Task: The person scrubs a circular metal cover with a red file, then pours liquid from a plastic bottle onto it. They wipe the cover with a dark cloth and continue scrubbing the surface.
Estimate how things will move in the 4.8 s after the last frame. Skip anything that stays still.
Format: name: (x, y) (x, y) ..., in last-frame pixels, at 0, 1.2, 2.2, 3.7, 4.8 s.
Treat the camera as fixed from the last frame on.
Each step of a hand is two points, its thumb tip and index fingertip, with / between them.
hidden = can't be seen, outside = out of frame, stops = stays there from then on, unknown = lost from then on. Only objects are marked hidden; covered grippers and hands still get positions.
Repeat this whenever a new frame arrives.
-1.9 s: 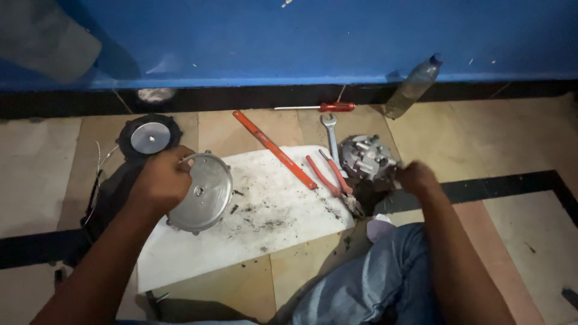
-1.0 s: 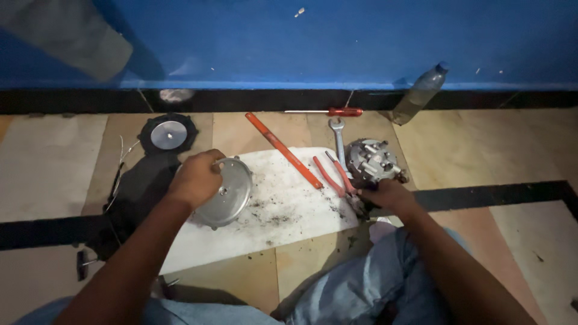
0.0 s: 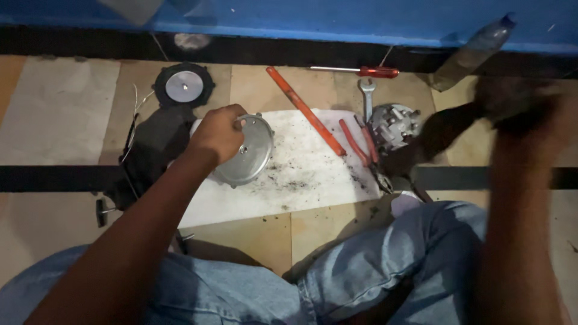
round metal cover: (243, 150) (247, 145) (267, 140) (277, 135) (293, 139)
red flat saw blade: (306, 111) (306, 111) (317, 115) (301, 131) (316, 126)
dark cloth rag: (479, 113) hidden (336, 199) stops
left hand: (241, 123)/(245, 117) (245, 125)/(252, 110) (267, 114)/(269, 108) (281, 141)/(284, 132) (284, 145)/(287, 137)
right hand: (540, 101)/(514, 95) (366, 164)/(359, 151) (323, 128)/(327, 123) (308, 139)/(314, 147) (311, 132)/(313, 142)

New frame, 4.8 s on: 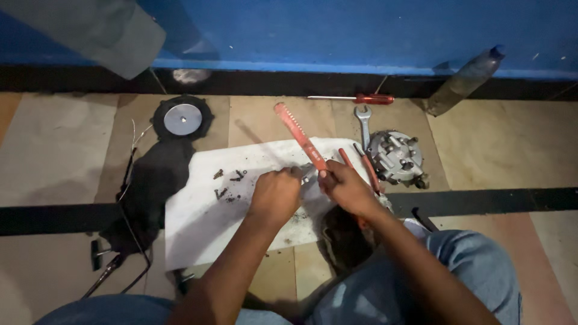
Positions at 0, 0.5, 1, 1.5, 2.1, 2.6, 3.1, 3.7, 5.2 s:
red flat saw blade: (321, 166) (312, 170) (312, 175) (322, 167) (328, 169) (320, 171) (321, 167) (327, 166) (320, 181)
right hand: (317, 173)/(318, 182) (315, 169)/(317, 190) (319, 174)/(322, 190) (320, 169)/(320, 190) (321, 166)/(321, 186) (318, 173)/(326, 184) (324, 177)/(331, 180) (329, 175)/(330, 170) (317, 185)/(324, 186)

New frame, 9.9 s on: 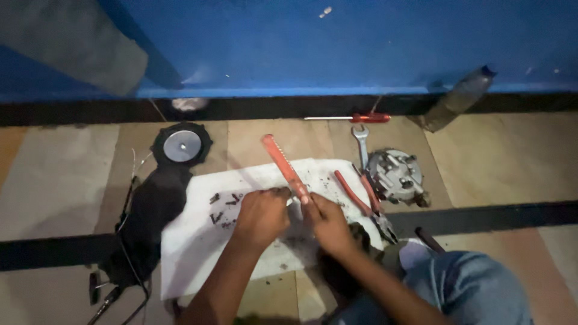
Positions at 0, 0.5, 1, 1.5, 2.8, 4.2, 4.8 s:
round metal cover: (290, 199) (295, 203) (283, 194) (375, 167) (296, 206) (301, 196) (299, 193)
red flat saw blade: (305, 199) (314, 196) (347, 200) (378, 162) (316, 193) (325, 190) (318, 192)
left hand: (284, 206)/(288, 195) (284, 211)/(288, 199) (278, 204)/(282, 191) (325, 191)/(357, 153) (308, 220)/(295, 204) (294, 206)/(291, 201) (292, 205)/(292, 200)
right hand: (311, 197)/(312, 212) (311, 197)/(308, 207) (334, 181)/(332, 197) (380, 161)/(370, 166) (315, 193)/(310, 201) (322, 188)/(325, 206) (320, 195)/(325, 204)

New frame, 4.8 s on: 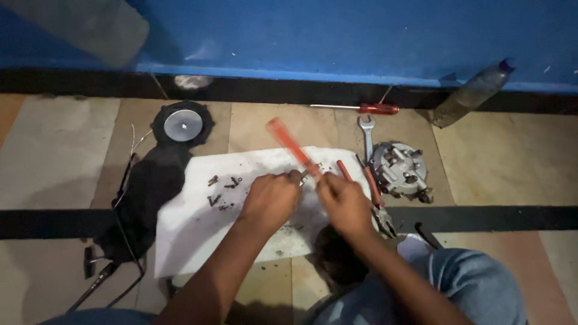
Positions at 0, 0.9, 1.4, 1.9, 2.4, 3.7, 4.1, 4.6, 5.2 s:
round metal cover: (301, 178) (307, 175) (309, 185) (304, 180) (307, 182) (309, 186) (314, 187) (315, 183) (310, 179)
red flat saw blade: (321, 178) (329, 173) (360, 171) (333, 171) (342, 168) (326, 184) (345, 178) (339, 180) (332, 182)
left hand: (293, 189)/(293, 185) (293, 190)/(294, 185) (297, 192)/(296, 188) (299, 189)/(303, 175) (306, 191)/(305, 178) (297, 202)/(300, 192) (297, 203)/(299, 194) (300, 200)/(304, 190) (298, 196)/(298, 190)
right hand: (322, 180)/(327, 190) (328, 174)/(330, 192) (355, 166)/(350, 178) (331, 171)/(320, 177) (340, 168)/(337, 170) (329, 183)/(334, 188) (335, 183)/(341, 190) (334, 179)/(340, 186) (329, 179)/(333, 187)

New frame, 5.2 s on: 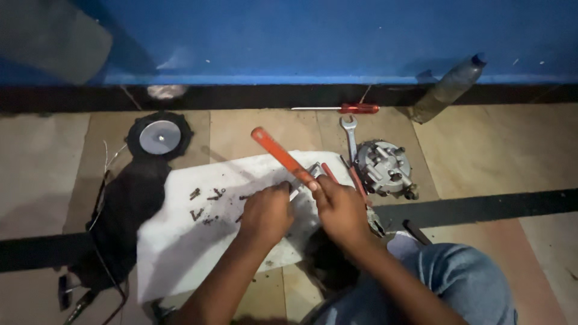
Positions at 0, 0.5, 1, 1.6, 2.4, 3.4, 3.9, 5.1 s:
round metal cover: (296, 187) (286, 188) (296, 192) (308, 185) (312, 193) (298, 192) (313, 186) (315, 186)
red flat saw blade: (318, 190) (340, 167) (319, 182) (340, 183) (341, 191) (333, 174) (329, 172) (330, 194)
left hand: (285, 206)/(285, 199) (278, 197)/(276, 186) (303, 199)/(298, 183) (306, 198)/(297, 196) (307, 206)/(297, 202) (280, 198)/(282, 194) (310, 201)/(309, 193) (312, 194)/(315, 186)
right hand: (315, 187)/(319, 194) (338, 162)/(323, 163) (316, 179)/(313, 186) (324, 180)/(333, 188) (322, 182)/(328, 185) (335, 167)/(324, 176) (329, 170)/(321, 179) (332, 204)/(329, 195)

